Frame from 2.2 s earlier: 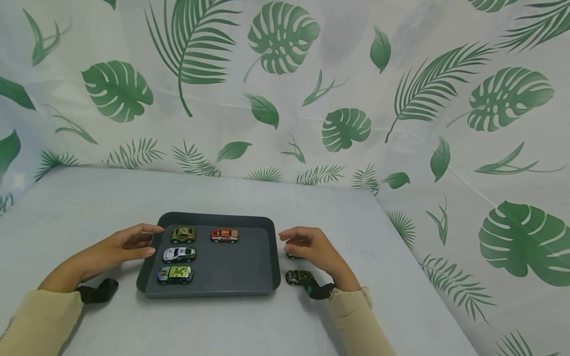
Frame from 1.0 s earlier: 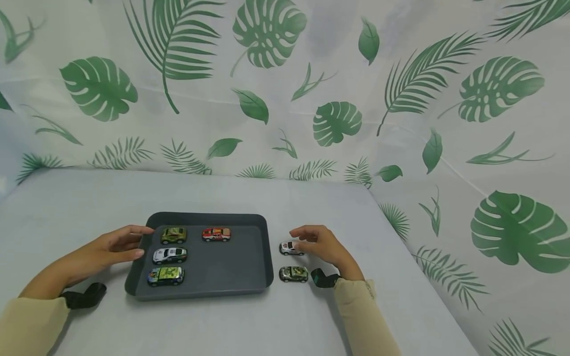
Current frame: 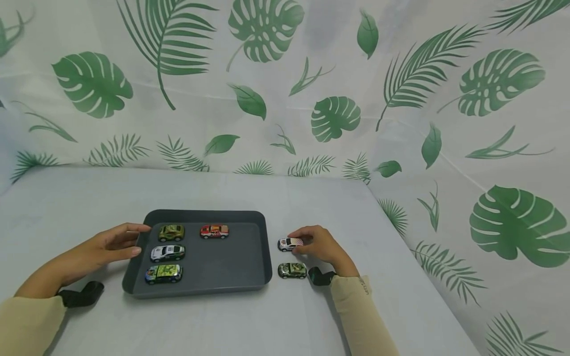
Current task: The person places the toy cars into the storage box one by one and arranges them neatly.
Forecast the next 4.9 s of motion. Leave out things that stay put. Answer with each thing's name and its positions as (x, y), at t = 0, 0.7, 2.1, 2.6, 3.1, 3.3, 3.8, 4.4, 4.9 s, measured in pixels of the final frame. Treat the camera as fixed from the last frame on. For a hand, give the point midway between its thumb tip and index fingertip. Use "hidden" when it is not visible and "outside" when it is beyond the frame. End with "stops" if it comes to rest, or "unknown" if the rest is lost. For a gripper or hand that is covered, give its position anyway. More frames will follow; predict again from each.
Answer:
white and pink toy car: (290, 244) (290, 242) (279, 239) (270, 240) (259, 242) (255, 243) (244, 244) (230, 245) (225, 244)
right hand: (301, 244) (301, 243) (288, 239) (279, 240) (269, 242) (264, 243) (254, 245) (241, 245) (235, 242)

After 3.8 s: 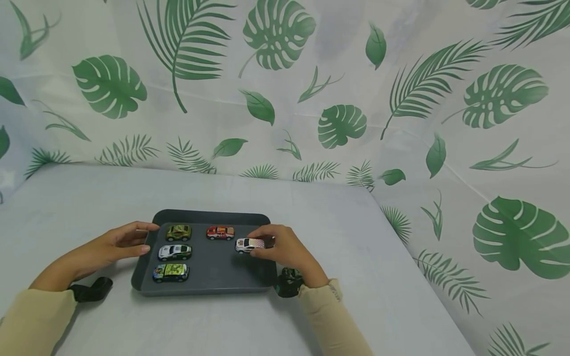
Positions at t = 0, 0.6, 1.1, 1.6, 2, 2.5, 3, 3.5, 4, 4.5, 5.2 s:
white and pink toy car: (250, 245) (237, 246) (232, 244) (225, 245) (221, 248) stops
right hand: (260, 246) (247, 246) (242, 244) (236, 246) (233, 248) (230, 250) (232, 248) (239, 246) (248, 248) (259, 251) (275, 249)

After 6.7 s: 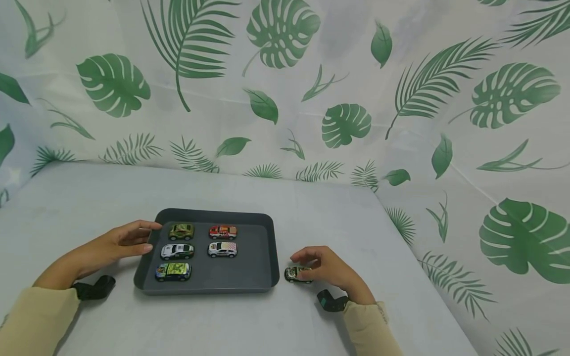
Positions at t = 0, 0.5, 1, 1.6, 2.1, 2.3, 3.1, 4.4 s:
dark green camouflage toy car: (298, 274) (298, 273) (299, 270) (299, 263) (292, 259) (288, 259) (270, 257) (245, 260)
right hand: (303, 268) (307, 275) (307, 271) (307, 264) (299, 259) (295, 259) (277, 257) (252, 260)

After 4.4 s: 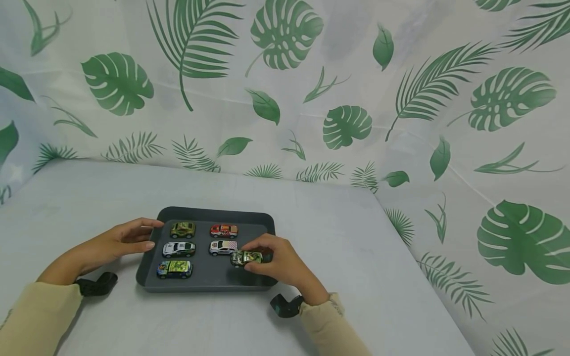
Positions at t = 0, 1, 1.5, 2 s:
dark green camouflage toy car: (247, 258) (233, 262) (227, 266) (224, 266)
right hand: (253, 258) (240, 262) (235, 265) (231, 266)

